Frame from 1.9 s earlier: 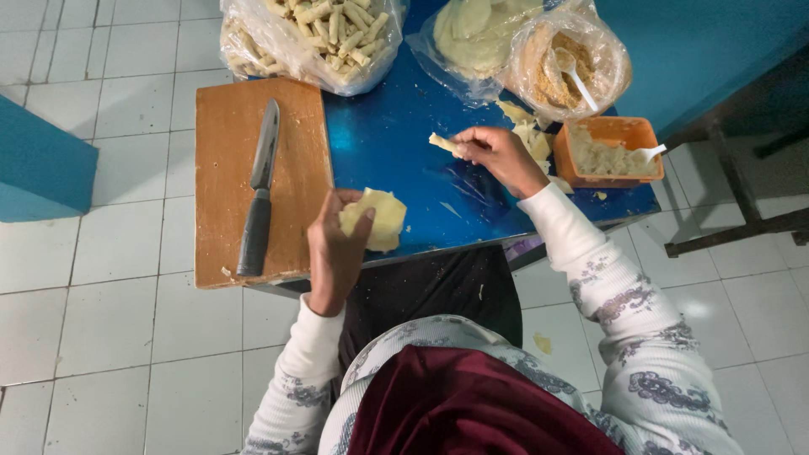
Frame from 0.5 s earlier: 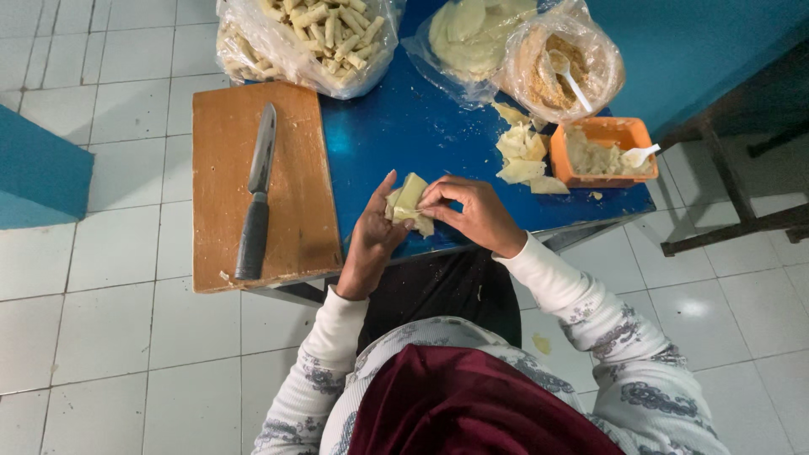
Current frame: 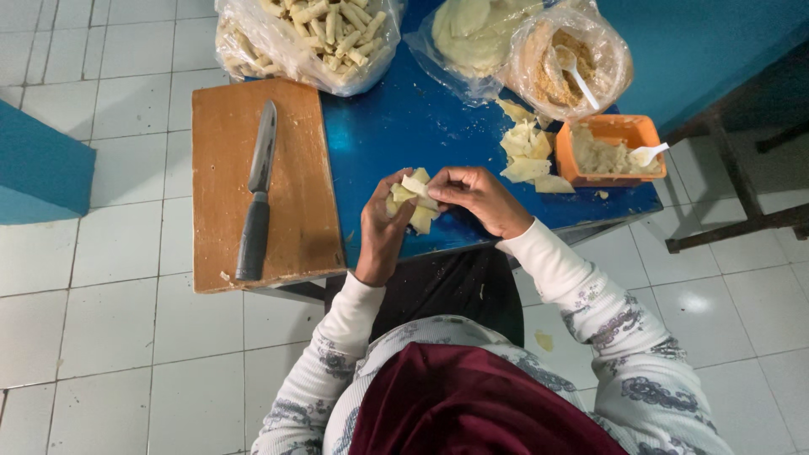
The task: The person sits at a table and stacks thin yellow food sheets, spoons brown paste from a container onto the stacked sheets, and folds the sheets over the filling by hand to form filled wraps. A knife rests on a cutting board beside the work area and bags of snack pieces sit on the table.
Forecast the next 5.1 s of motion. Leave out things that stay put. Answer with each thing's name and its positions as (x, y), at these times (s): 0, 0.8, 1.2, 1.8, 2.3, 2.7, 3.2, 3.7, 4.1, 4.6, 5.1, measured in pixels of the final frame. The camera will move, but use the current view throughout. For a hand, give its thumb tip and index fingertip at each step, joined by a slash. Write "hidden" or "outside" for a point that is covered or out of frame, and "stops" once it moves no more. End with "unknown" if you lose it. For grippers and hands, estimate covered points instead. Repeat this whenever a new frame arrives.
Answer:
thin yellow sheet: (417, 187) (431, 138) (432, 137) (432, 137) (432, 137) hidden hidden hidden hidden hidden hidden
thin yellow sheet: hidden hidden (427, 175) (435, 141) (433, 144) (435, 144) (435, 144) hidden hidden hidden hidden
thin yellow sheet: hidden hidden hidden hidden hidden hidden (450, 116) (437, 148) (441, 151) (441, 151) hidden
thin yellow sheet: hidden hidden hidden hidden hidden hidden hidden hidden hidden (424, 190) (438, 152)
left hand: (416, 199)/(409, 173) (408, 196)/(403, 178) (409, 195)/(404, 179) (407, 194)/(401, 179) (397, 189)/(399, 176) (396, 192)/(392, 169) (411, 206)/(394, 169) (409, 206)/(393, 169) (408, 211)/(392, 164) (414, 203)/(395, 165) (407, 200)/(388, 166)
right hand: (435, 191)/(431, 195) (434, 164)/(431, 148) (443, 167)/(439, 168) (445, 155)/(443, 150) (442, 160)/(440, 153) (420, 206)/(419, 191) (456, 128)/(458, 126) (441, 166)/(441, 160) (424, 203)/(421, 186) (434, 182)/(429, 185) (450, 144)/(449, 139)

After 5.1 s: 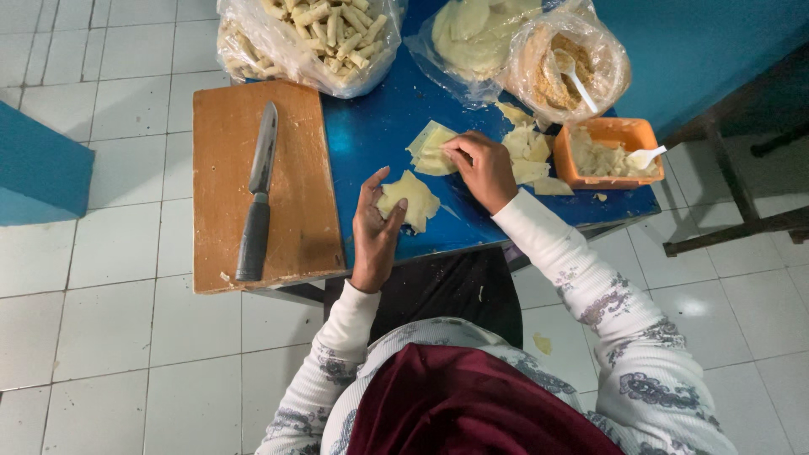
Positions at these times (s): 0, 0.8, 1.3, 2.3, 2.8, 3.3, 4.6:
stack of thin yellow sheets: (408, 201) (406, 200) (408, 203) (372, 201) (375, 201) (377, 200) (396, 206)
left hand: (406, 202)/(388, 168) (399, 203)/(398, 182) (399, 205)/(401, 182) (365, 211)/(359, 187) (369, 212)/(363, 185) (372, 210)/(363, 184) (407, 203)/(385, 169)
right hand: (449, 147)/(448, 142) (448, 180)/(444, 173) (455, 138)/(460, 132) (453, 160)/(456, 158) (458, 168)/(463, 164) (452, 155)/(461, 154) (418, 199)/(415, 199)

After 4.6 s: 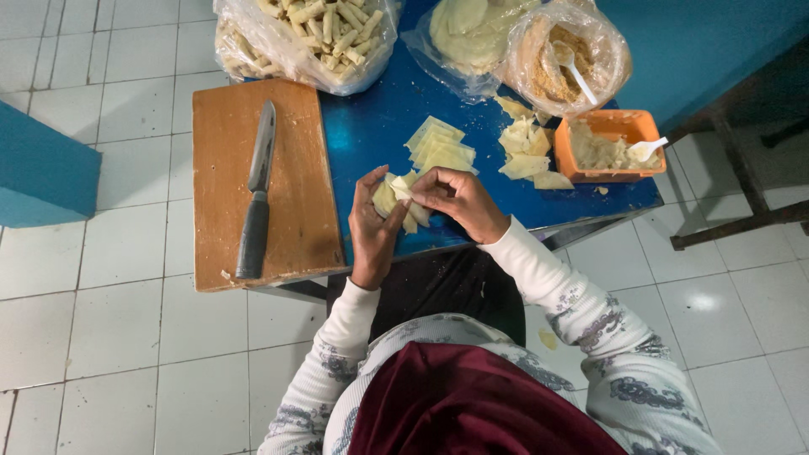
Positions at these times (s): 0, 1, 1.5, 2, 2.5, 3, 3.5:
thin yellow sheet: (403, 187) (443, 167) (442, 173) (447, 172) (447, 172) hidden hidden
thin yellow sheet: hidden hidden hidden (420, 202) (459, 141) (423, 180) (441, 172)
left hand: (408, 200)/(385, 166) (397, 197)/(384, 167) (402, 198)/(392, 171) (408, 203)/(390, 172) (395, 197)/(385, 172) (424, 210)/(412, 186) (406, 196)/(409, 195)
right hand: (419, 195)/(416, 195) (454, 178)/(449, 173) (439, 202)/(438, 189) (428, 195)/(428, 200) (469, 156)/(472, 152) (449, 168)/(442, 171) (460, 158)/(457, 158)

